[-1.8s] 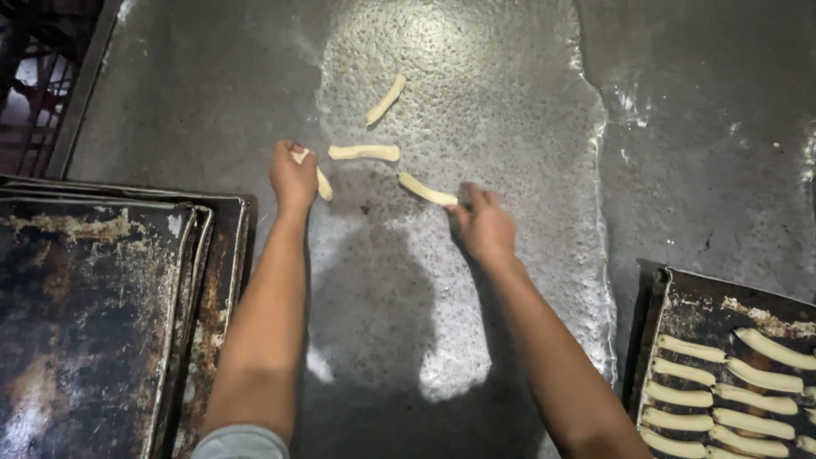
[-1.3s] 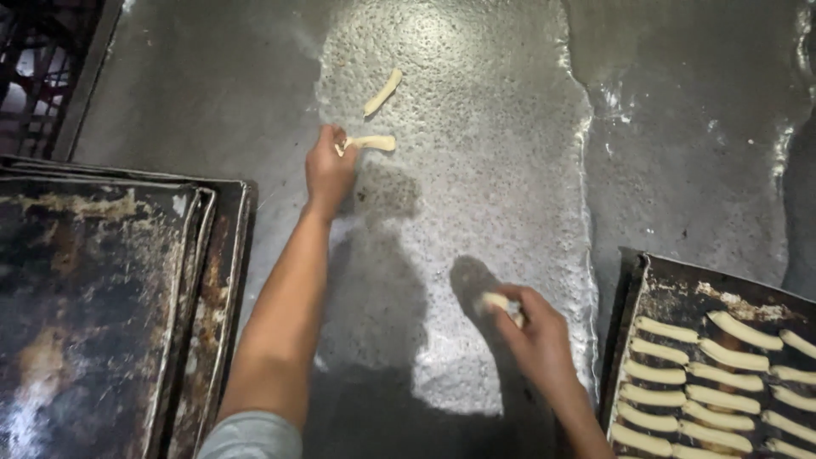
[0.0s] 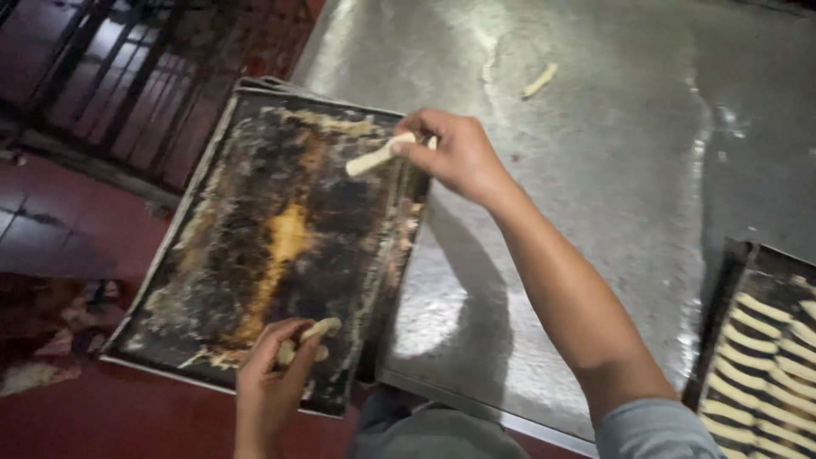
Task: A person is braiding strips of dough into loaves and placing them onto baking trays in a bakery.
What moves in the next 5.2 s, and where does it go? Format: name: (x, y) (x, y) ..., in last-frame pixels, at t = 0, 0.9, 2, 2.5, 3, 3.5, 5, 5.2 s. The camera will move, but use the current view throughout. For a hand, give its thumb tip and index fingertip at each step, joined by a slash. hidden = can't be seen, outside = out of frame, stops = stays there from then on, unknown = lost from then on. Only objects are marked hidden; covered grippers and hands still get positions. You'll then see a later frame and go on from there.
dark baking tray: (265, 245) (265, 245) (265, 245) (265, 245) (269, 255) (275, 248) (290, 206) (290, 206)
dough strip: (539, 80) (539, 80) (539, 80) (522, 68) (361, 130) stops
dough strip: (379, 156) (355, 154) (355, 154) (355, 154) (355, 154) (355, 154) (374, 145) (369, 154)
dough strip: (430, 143) (370, 183) stops
dough strip: (321, 329) (285, 214) (364, 200) stops
dough strip: (291, 351) (264, 242) (360, 258) stops
left hand: (312, 341)/(308, 329) (274, 226)/(242, 183) (289, 295)/(276, 283) unknown
right hand: (396, 147)/(399, 137) (310, 232)/(298, 209) (506, 115)/(509, 99) (520, 55)/(517, 52) (370, 96)/(378, 73) (372, 198)/(390, 203) (391, 142)/(385, 114) (688, 207)/(709, 192)

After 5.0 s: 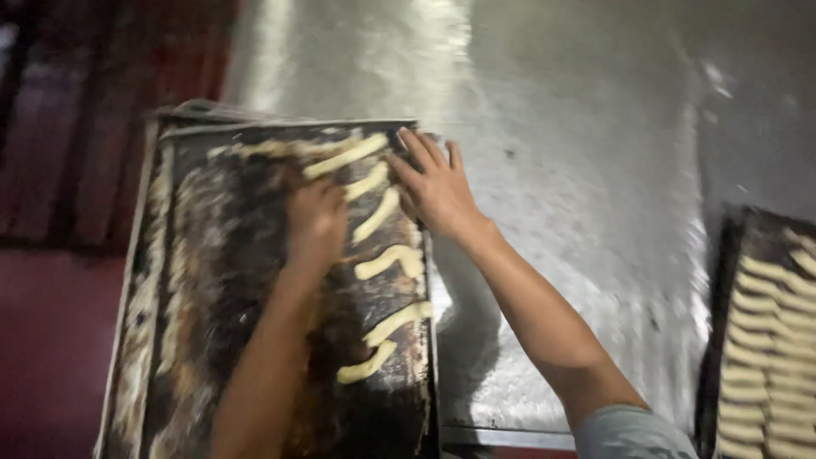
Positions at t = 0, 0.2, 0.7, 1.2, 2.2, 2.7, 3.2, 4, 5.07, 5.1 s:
dark baking tray: (287, 300) (287, 300) (287, 300) (287, 300) (287, 300) (287, 300) (287, 300) (287, 300) outside outside
baking tray full of dough strips: (768, 338) outside (764, 353) stops
dough strip: (398, 321) (398, 321) (398, 321) (398, 321) (395, 323) (373, 283) stops
dough strip: (367, 366) (367, 366) (367, 366) (367, 366) (367, 366) (358, 386) (361, 326) (378, 369) outside outside
left hand: (345, 204)/(344, 192) (332, 218)/(307, 194) (341, 238)/(323, 220) (354, 241)/(350, 230) (380, 344)/(376, 344) (351, 416)/(338, 375) (351, 371)/(332, 330) (357, 355)/(350, 335) outside outside
right hand: (402, 192)/(392, 161) (751, 230)/(773, 211) (508, 226)/(505, 218) (388, 213)/(391, 209) (404, 324)/(410, 324) (374, 384)/(362, 357) (414, 337)/(426, 308) (409, 343)/(402, 325) (446, 424)/(448, 426) (447, 418)/(449, 422)

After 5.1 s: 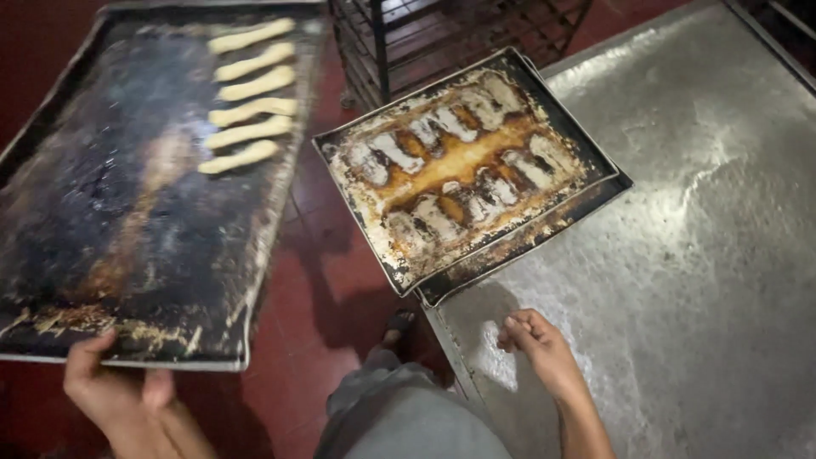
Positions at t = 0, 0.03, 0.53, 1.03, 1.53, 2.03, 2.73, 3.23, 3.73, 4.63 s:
dark baking tray: (147, 185) (136, 190) (107, 214) hidden hidden hidden hidden hidden hidden hidden
dough strip: hidden hidden hidden hidden outside outside outside outside (548, 367) (545, 362)
dough strip: hidden hidden hidden hidden outside outside outside hidden hidden (555, 446)
dough strip: hidden hidden hidden hidden outside outside outside outside outside (601, 419)
left hand: (147, 342)/(100, 318) (158, 351)/(95, 341) (97, 312)/(103, 273) (249, 194)/(247, 187) (593, 427)/(594, 416) outside outside outside (513, 356)/(517, 346) (548, 440)/(537, 433)
right hand: (510, 319)/(506, 330) (513, 320)/(509, 332) (521, 333)/(518, 336) (567, 408)/(564, 413) outside outside outside outside (589, 392)/(591, 372) (585, 457)/(600, 455)

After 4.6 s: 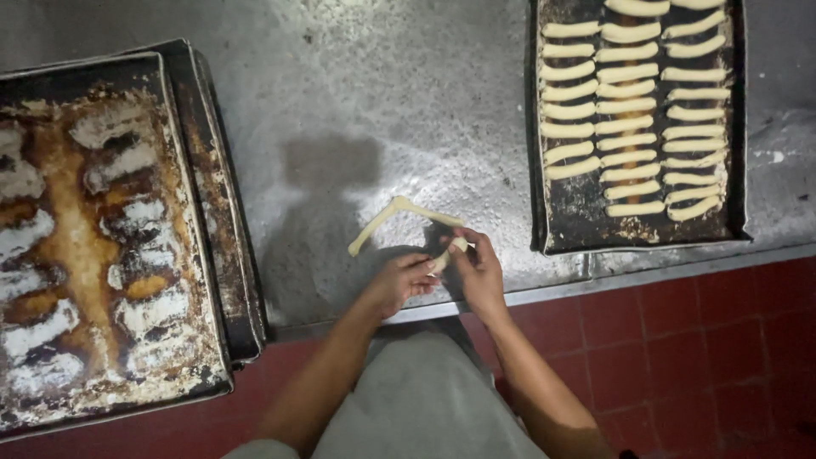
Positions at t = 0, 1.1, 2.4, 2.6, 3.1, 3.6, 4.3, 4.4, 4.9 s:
braided dough loaf: hidden (400, 220) (403, 232) (403, 232) (404, 236) (403, 236) (150, 323) (152, 328) (148, 329)
left hand: (437, 262)/(435, 258) (391, 248)/(383, 233) (408, 299)/(416, 273) (403, 300)/(400, 300) (380, 218)/(376, 210) (390, 232)/(387, 224) (122, 322)/(118, 309) (121, 324)/(121, 314) (338, 245)/(336, 232)
right hand: (453, 248)/(458, 231) (425, 270)/(434, 244) (420, 276)/(416, 265) (399, 267)/(415, 255) (429, 248)/(429, 242) (412, 249)/(423, 232) (184, 336)/(179, 327) (185, 342)/(179, 333) (501, 237)/(506, 234)

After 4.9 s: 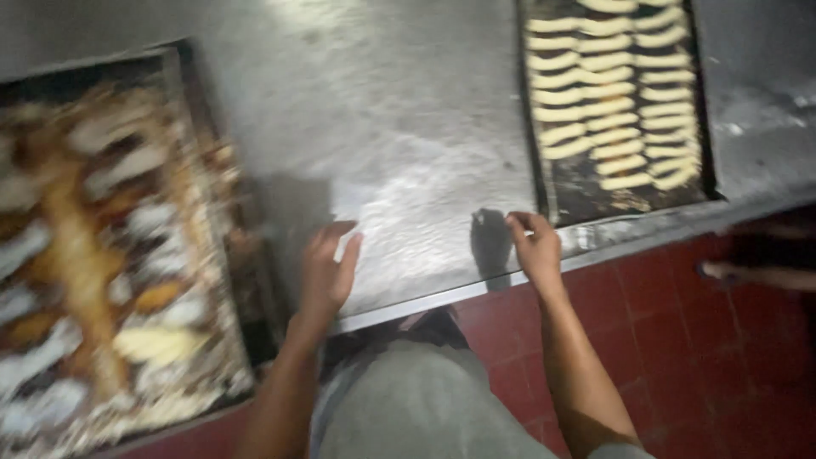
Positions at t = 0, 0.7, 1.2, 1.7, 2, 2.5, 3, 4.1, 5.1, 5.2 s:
dough strip: (566, 149) (593, 145) (495, 180) (404, 212) (396, 212) (395, 211) (394, 211) (402, 202) hidden hidden
dough strip: (562, 134) (553, 119) (415, 205) (368, 242) (344, 260) (397, 240) (447, 221) (430, 220) hidden hidden
dough strip: hidden (628, 109) (613, 119) (549, 152) (512, 172) (448, 205) (448, 195) (445, 215) hidden hidden
left hand: (361, 234)/(355, 223) (558, 122)/(538, 117) (410, 182)/(398, 186) (367, 232)/(348, 227) (386, 235)/(384, 231) (421, 186)/(414, 183) (433, 228)/(425, 224) (392, 216)/(385, 214) (442, 252)/(437, 233) (422, 243)/(423, 236)
right hand: (509, 218)/(512, 216) (616, 139)/(627, 135) (618, 112)/(612, 116) (442, 189)/(441, 178) (418, 192)/(410, 187) (455, 224)/(457, 209) (473, 222)/(479, 202) (437, 266)/(442, 243) (438, 241)/(441, 234) (435, 252)/(434, 234)

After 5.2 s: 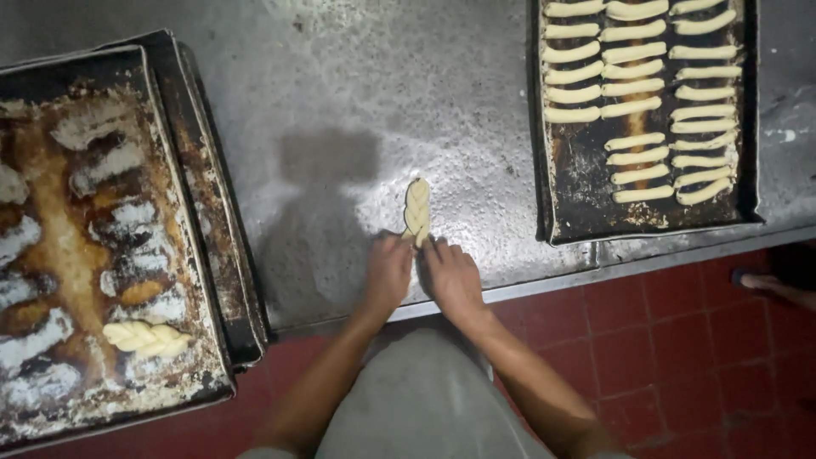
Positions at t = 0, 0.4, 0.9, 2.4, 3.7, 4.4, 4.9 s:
baking tray with orange and white stains: (89, 242) (89, 242) (89, 242) (117, 242) (136, 233) stops
braided dough loaf: (417, 210) (416, 218) (420, 223) (146, 234) stops
dough strip: (571, 113) (571, 113) (571, 113) (571, 113) (571, 113) (560, 117) (353, 243)
dough strip: (573, 93) (573, 93) (573, 93) (573, 93) (573, 93) (542, 120) (513, 144)
left hand: (413, 252)/(415, 245) (416, 294)/(424, 276) (425, 192)/(424, 184) (11, 323)/(2, 347) (516, 128)/(508, 121) (538, 100)/(528, 103) (377, 225)/(362, 223)
right hand: (425, 263)/(425, 244) (436, 254)/(438, 246) (420, 258)/(434, 259) (214, 250)/(228, 208) (587, 126)/(591, 135) (684, 112)/(678, 115) (513, 148)/(516, 139)

